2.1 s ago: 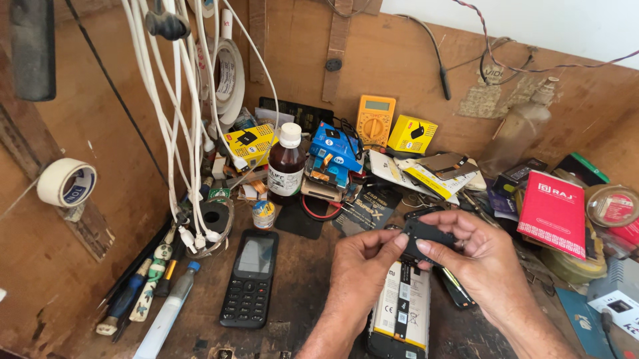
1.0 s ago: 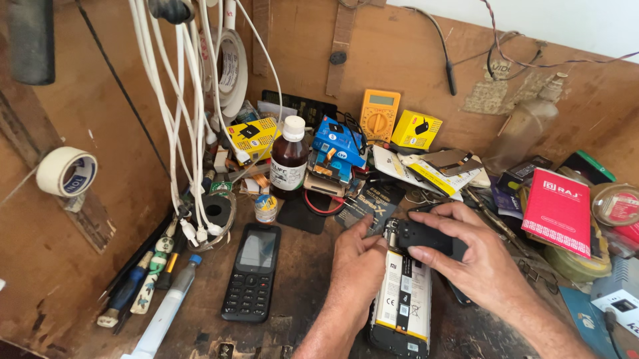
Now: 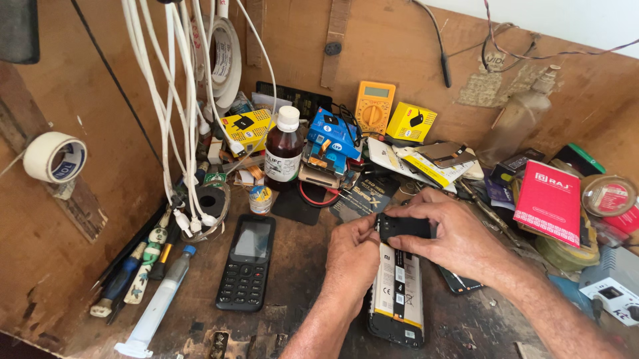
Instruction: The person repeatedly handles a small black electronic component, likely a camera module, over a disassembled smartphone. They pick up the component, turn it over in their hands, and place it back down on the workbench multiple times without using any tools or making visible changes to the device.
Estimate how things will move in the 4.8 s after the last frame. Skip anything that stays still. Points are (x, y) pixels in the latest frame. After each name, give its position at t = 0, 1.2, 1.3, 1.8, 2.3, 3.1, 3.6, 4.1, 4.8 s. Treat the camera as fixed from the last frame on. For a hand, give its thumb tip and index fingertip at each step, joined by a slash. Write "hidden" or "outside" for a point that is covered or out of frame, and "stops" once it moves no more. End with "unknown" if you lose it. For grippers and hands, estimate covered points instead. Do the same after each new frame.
small black plastic phone cover plate: (405, 226) (401, 228) (399, 229) (401, 229) (403, 229) (402, 226) (409, 225) (399, 229) (394, 218)
left hand: (381, 233)/(396, 218) (372, 221)/(373, 221) (372, 221)/(375, 221) (372, 222)/(388, 220) (372, 220)/(385, 227) (382, 225)/(377, 223) (402, 228)/(396, 208) (392, 223)/(386, 213) (385, 222)/(377, 214)
right hand: (390, 246)/(385, 212) (390, 251)/(380, 214) (392, 251)/(380, 214) (391, 251)/(383, 214) (392, 252)/(385, 216) (394, 243)/(382, 218) (409, 211)/(399, 207) (394, 213)/(385, 206) (398, 216)/(391, 211)

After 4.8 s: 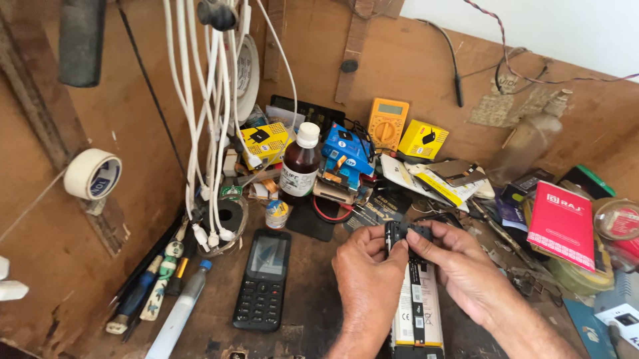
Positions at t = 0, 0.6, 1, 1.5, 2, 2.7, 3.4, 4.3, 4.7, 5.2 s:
small black plastic phone cover plate: (410, 237) (409, 247) (408, 248) (407, 248) (408, 248) (409, 249) (417, 247) (423, 250) stops
left hand: (403, 242)/(394, 233) (386, 229)/(394, 235) (383, 231)/(390, 238) (382, 231)/(388, 240) (384, 232)/(390, 235) (383, 233)/(390, 238) (405, 245)/(406, 237) (416, 269)/(409, 229) (417, 272)/(422, 239) (419, 271)/(425, 240)
right hand: (415, 236)/(407, 230) (411, 243)/(403, 235) (404, 245)/(397, 237) (401, 246)/(398, 239) (416, 238)/(406, 235) (401, 250)/(401, 240) (416, 247)/(411, 239) (424, 237)/(419, 236) (415, 243)/(417, 237) (430, 236)/(426, 225)

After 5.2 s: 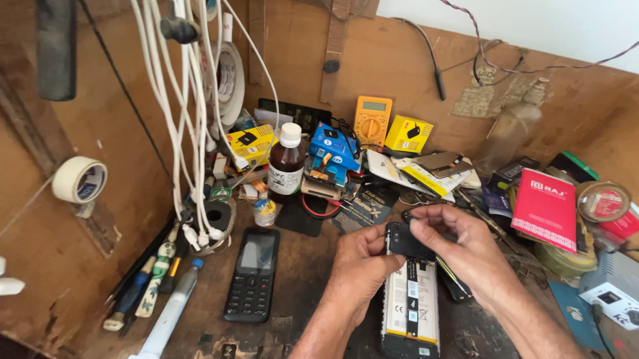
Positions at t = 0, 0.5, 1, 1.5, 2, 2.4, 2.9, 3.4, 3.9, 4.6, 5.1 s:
small black plastic phone cover plate: (409, 241) (417, 241) (445, 229) (434, 248) (432, 252) (432, 252) (429, 249) (427, 232) (436, 238) (486, 233) (507, 246)
left hand: (402, 262)/(408, 231) (401, 262)/(405, 232) (400, 261)/(406, 233) (398, 260)/(405, 233) (398, 261)/(403, 233) (398, 261)/(403, 232) (398, 262)/(406, 233) (397, 261)/(404, 233) (399, 262)/(403, 233) (392, 253)/(393, 226) (392, 260)/(388, 235)
right hand: (413, 228)/(410, 217) (404, 252)/(412, 226) (453, 224)/(448, 219) (429, 258)/(434, 255) (427, 261)/(433, 263) (427, 262)/(434, 263) (430, 263)/(430, 253) (431, 246)/(440, 214) (450, 240)/(449, 219) (510, 234)/(505, 223) (535, 248)/(532, 238)

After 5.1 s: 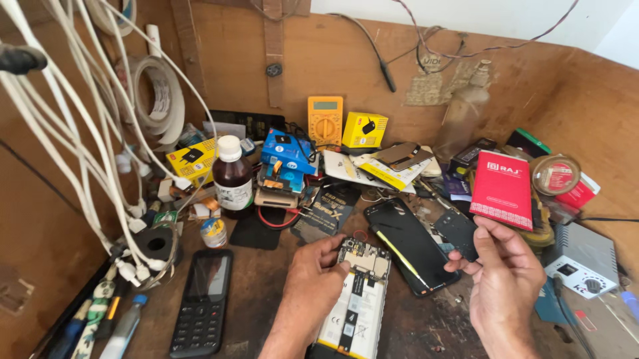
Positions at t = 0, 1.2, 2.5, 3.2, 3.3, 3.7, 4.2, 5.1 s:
small black plastic phone cover plate: (458, 234) (444, 237) (414, 253) (400, 254) (394, 255) (381, 266) (355, 267) (344, 268)
disassembled smartphone with exposed battery: (353, 306) (365, 298) (357, 315) (357, 315) (357, 315) (343, 306) (323, 300) (316, 303)
left hand: (346, 265)/(343, 238) (380, 309)/(332, 244) (396, 256)/(385, 230) (380, 257)/(368, 233) (375, 258)/(362, 232) (378, 333)/(321, 258) (344, 325)/(310, 263) (350, 319)/(311, 269)
right hand: (483, 233)/(480, 223) (453, 243)/(457, 222) (424, 259)/(419, 239) (394, 279)/(404, 239) (389, 284)/(400, 239) (377, 280)/(386, 244) (349, 280)/(348, 252) (336, 295)/(334, 254)

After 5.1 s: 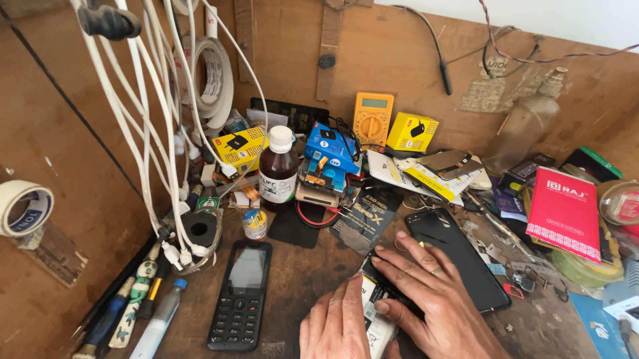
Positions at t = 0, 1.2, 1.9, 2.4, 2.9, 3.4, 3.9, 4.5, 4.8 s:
disassembled smartphone with exposed battery: (369, 317) (356, 308) (355, 301) (350, 299) (349, 298) (344, 298) (355, 298) (376, 299) (384, 307)
left hand: (389, 333)/(352, 274) (344, 345)/(341, 282) (379, 337)/(385, 288) (373, 327)/(380, 294) (375, 317)/(382, 292) (373, 326)/(373, 297) (371, 324)/(358, 261) (369, 326)/(341, 242) (395, 324)/(364, 269)
right hand: (378, 306)/(378, 262) (444, 266)/(433, 246) (443, 274)/(430, 262) (395, 293)/(394, 262) (392, 299)/(391, 263) (389, 304)/(385, 260) (401, 293)/(396, 253) (434, 267)/(427, 252) (398, 263)/(390, 263)

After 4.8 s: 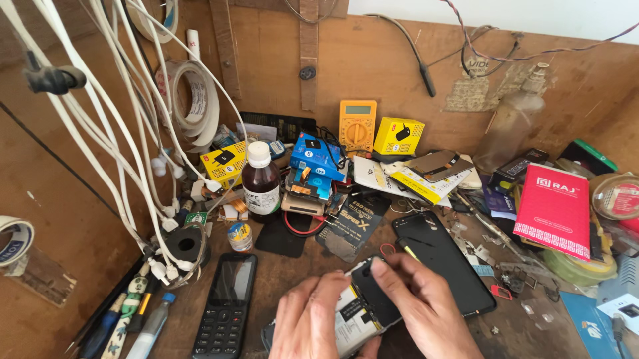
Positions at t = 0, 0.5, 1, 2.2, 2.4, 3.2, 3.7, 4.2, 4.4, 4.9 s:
small black plastic phone cover plate: (377, 292) (384, 291) (384, 274) (369, 273) (370, 275) (370, 268) (369, 271) (371, 269) (370, 270) (394, 245)
disassembled smartphone with exposed battery: (341, 319) (338, 316) (362, 294) (371, 329) stops
left hand: (372, 330)/(338, 278) (374, 319)/(348, 282) (353, 290)/(345, 265) (362, 291)/(364, 286) (362, 291)/(363, 289) (338, 253)/(357, 270) (345, 253)/(358, 266) (337, 248)/(353, 271) stops
right hand: (379, 269)/(373, 268) (387, 280)/(377, 262) (389, 260)/(374, 258) (353, 248)/(353, 261) (354, 251)/(353, 261) (379, 260)/(368, 257) (377, 262)/(366, 254) (371, 283)/(373, 252) (370, 284)/(373, 254) (407, 248)/(407, 237)

